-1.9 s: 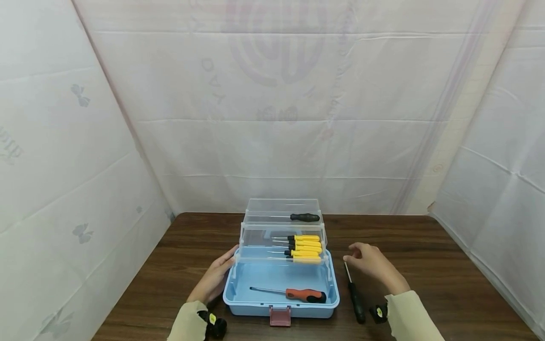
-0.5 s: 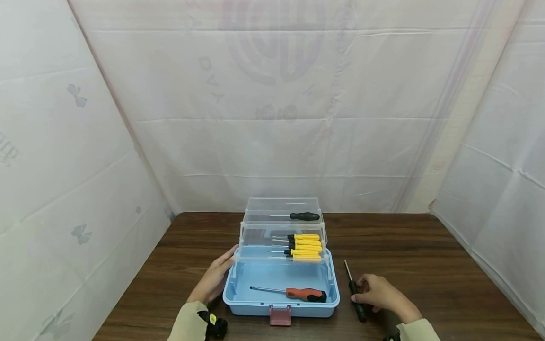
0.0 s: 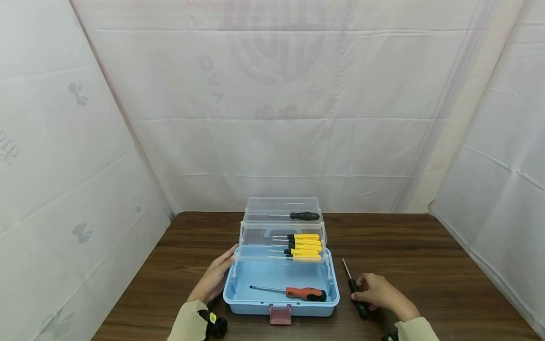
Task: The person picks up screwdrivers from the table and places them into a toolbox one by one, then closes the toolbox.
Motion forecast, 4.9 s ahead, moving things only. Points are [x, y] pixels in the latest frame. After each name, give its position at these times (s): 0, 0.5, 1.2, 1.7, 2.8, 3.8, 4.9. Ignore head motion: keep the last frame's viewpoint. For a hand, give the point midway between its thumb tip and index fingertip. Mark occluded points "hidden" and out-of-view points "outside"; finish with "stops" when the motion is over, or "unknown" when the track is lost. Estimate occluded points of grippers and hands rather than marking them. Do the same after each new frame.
black-handled screwdriver: [354, 289] [354, 288] [353, 287] [353, 282] [353, 266] [350, 245] [332, 223]
right hand: [349, 294] [349, 295] [349, 294] [348, 290] [349, 272] [344, 252] [329, 227]

